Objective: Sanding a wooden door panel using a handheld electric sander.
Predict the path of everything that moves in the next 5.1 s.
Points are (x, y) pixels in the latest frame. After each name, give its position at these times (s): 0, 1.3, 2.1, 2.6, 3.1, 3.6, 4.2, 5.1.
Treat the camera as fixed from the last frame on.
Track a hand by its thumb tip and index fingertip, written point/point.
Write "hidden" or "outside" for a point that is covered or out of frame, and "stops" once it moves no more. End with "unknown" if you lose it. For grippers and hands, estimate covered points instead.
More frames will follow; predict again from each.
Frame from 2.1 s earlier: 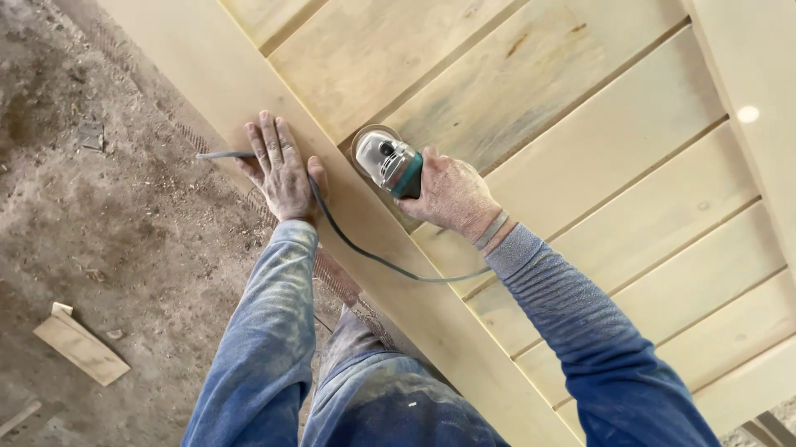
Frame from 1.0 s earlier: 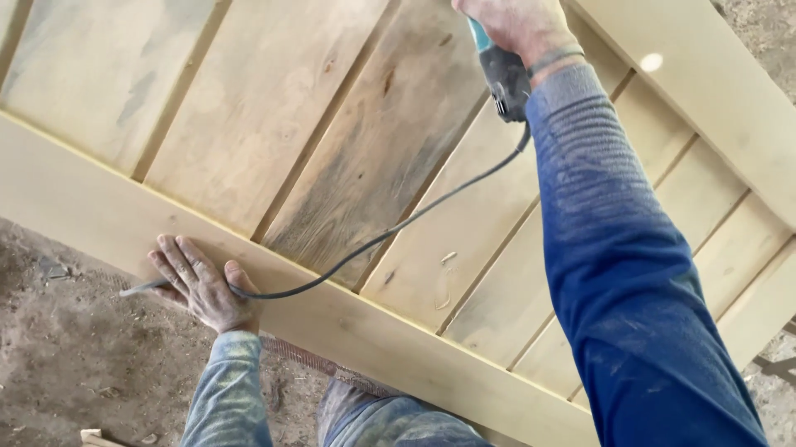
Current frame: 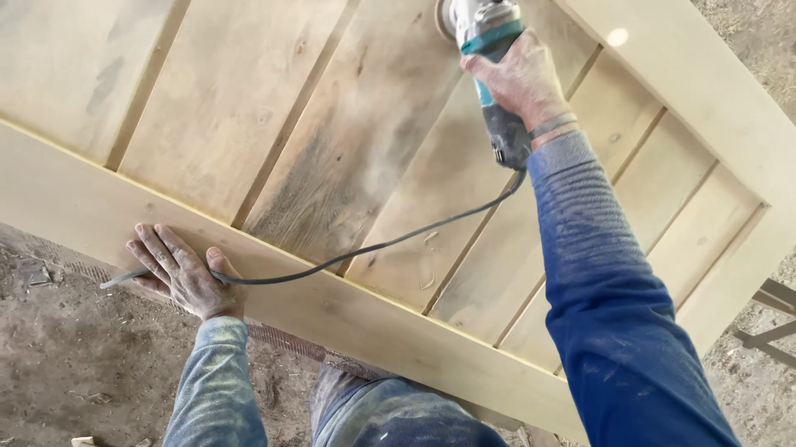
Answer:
teal and silver corded sander: (493, 56) (456, 75) (395, 55) (389, 181) (415, 156) (349, 262) (414, 237) (481, 180)
left hand: (212, 245)/(158, 223) (314, 254)/(293, 207) (307, 253)/(273, 213) (301, 255)/(272, 214) (285, 260)/(236, 224) (261, 262)/(205, 232) (299, 257)/(266, 216) (339, 298)/(296, 265)
right hand: (468, 57)/(497, 39) (435, 99)/(471, 61) (381, 78)/(415, 48) (395, 208)/(407, 158) (396, 178)/(415, 136) (360, 285)/(369, 235) (418, 263)/(431, 221) (458, 194)/(495, 166)

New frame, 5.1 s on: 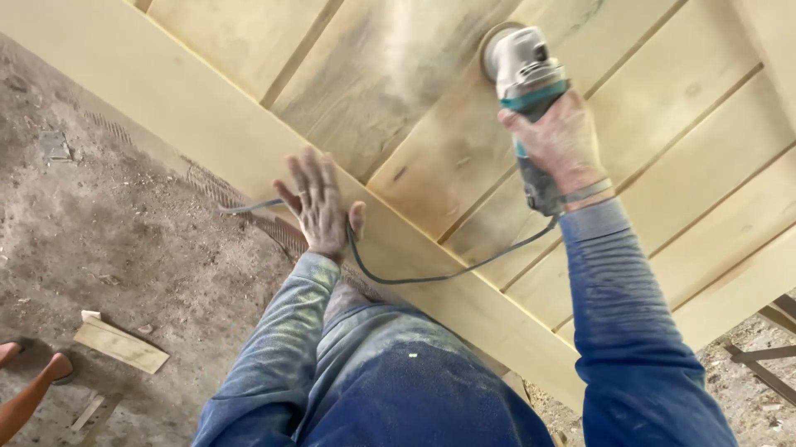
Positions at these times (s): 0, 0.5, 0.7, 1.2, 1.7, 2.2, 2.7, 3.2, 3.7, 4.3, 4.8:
teal and silver corded sander: (534, 102) (427, 192) (410, 203) (465, 251) (532, 208) (627, 100) (475, 200) (542, 164) (455, 195) (532, 101) (638, 17)
left hand: (359, 197)/(321, 153) (344, 197)/(298, 168) (345, 199)/(297, 169) (340, 197)/(297, 166) (343, 199)/(300, 168) (345, 200)/(301, 169) (343, 201)/(303, 170) (343, 199)/(301, 169) (344, 203)/(302, 171) (428, 214)/(424, 170) (437, 206)/(435, 158)
right hand: (505, 112)/(552, 89) (413, 216)/(452, 183) (402, 228)/(438, 194) (453, 272)/(485, 240) (514, 229)/(554, 203) (592, 107)/(633, 90) (468, 223)/(505, 187) (518, 193)/(552, 158) (454, 223)/(486, 178) (518, 134)/(563, 91) (609, 1)/outside

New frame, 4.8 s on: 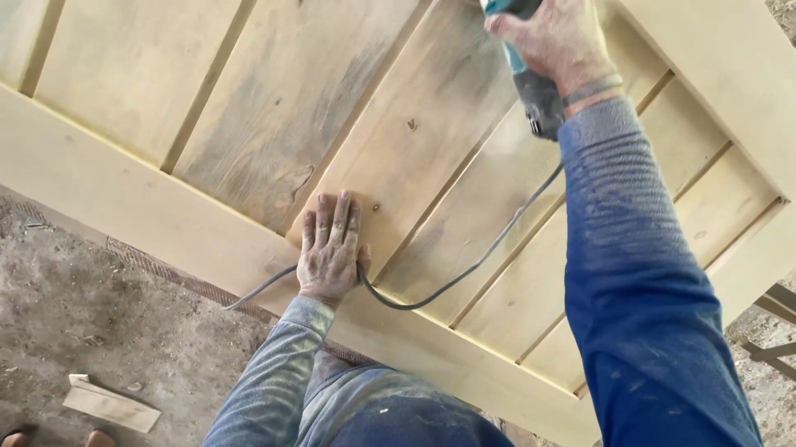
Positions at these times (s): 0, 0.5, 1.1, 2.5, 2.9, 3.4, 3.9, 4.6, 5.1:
teal and silver corded sander: (522, 43) (531, 70) (541, 98) (455, 86) (433, 141) (558, 51) (467, 110) (442, 166) (481, 147)
left hand: (364, 248)/(352, 201) (361, 249)/(351, 202) (361, 251)/(344, 203) (359, 253)/(337, 205) (360, 253)/(337, 205) (359, 251)/(336, 205) (355, 254)/(321, 210) (372, 250)/(358, 204) (398, 233)/(385, 181)

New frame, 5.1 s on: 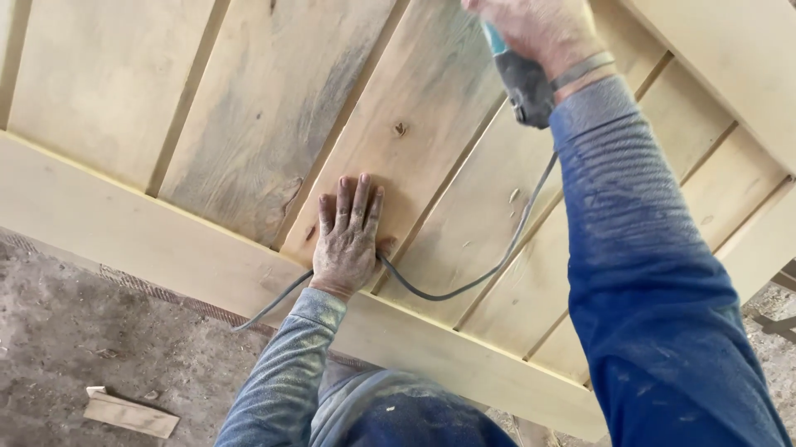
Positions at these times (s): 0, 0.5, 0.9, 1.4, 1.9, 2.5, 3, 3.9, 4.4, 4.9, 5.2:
teal and silver corded sander: (473, 147) (513, 125) (546, 107) (448, 230) (492, 305) (435, 302) (430, 307) (521, 329) (589, 225) (610, 184) (504, 280)
left hand: (394, 239)/(376, 187) (397, 238)/(377, 187) (388, 240)/(372, 189) (348, 303)/(333, 248) (366, 320)/(325, 302) (373, 313)/(328, 301) (376, 311)/(330, 299) (372, 309)/(328, 295) (365, 313)/(325, 295) stops

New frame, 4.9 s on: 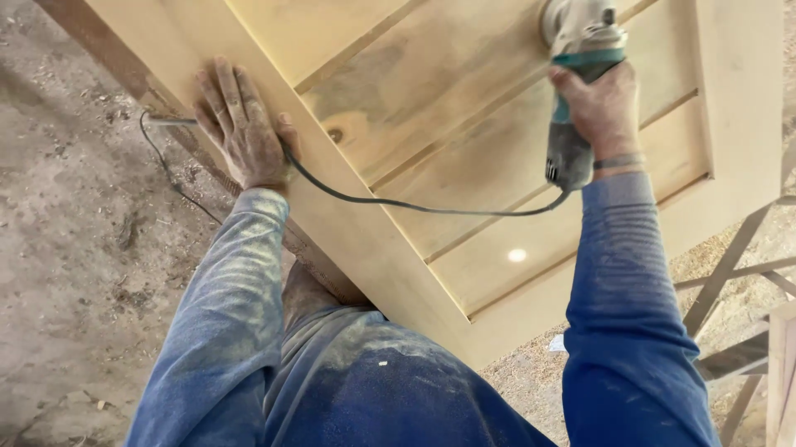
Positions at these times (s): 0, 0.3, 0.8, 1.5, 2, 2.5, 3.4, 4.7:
teal and silver corded sander: (583, 72) (447, 125) (450, 138) (418, 119) (508, 57) (554, 13) (371, 122) (621, 11)
left hand: (273, 109)/(229, 65) (275, 113)/(233, 66) (281, 120)/(233, 68) (282, 118)/(235, 67) (282, 116)/(235, 69) (276, 113)/(230, 69) (284, 122)/(237, 70) (409, 103)/(405, 41)
right hand: (552, 72)/(579, 64) (426, 140)/(466, 107) (434, 170)/(468, 140) (407, 148)/(444, 108) (477, 83)/(518, 46) (530, 10)/outside (369, 151)/(398, 104) outside

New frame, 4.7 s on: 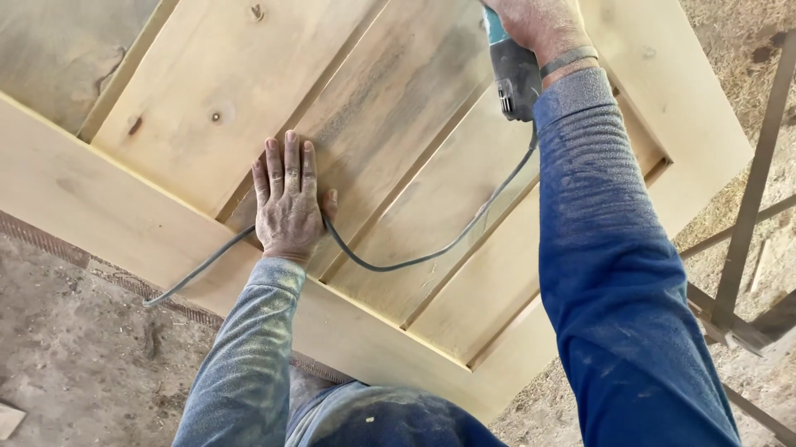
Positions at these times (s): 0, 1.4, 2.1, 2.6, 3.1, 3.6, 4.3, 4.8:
teal and silver corded sander: (507, 43) (366, 213) (512, 56) (428, 77) (370, 318) (345, 440) outside outside
left hand: (331, 192)/(306, 142) (316, 245)/(273, 206) (368, 220)/(346, 173) (356, 229)/(333, 189) (399, 351)/(413, 338) (400, 446)/(403, 401) outside/(357, 444) (163, 442)/(165, 434)
right hand: (481, 5)/outside (369, 244)/(394, 196) (478, 15)/(500, 5) (407, 98)/(438, 57) (360, 347)/(353, 289) outside/(334, 394) outside outside

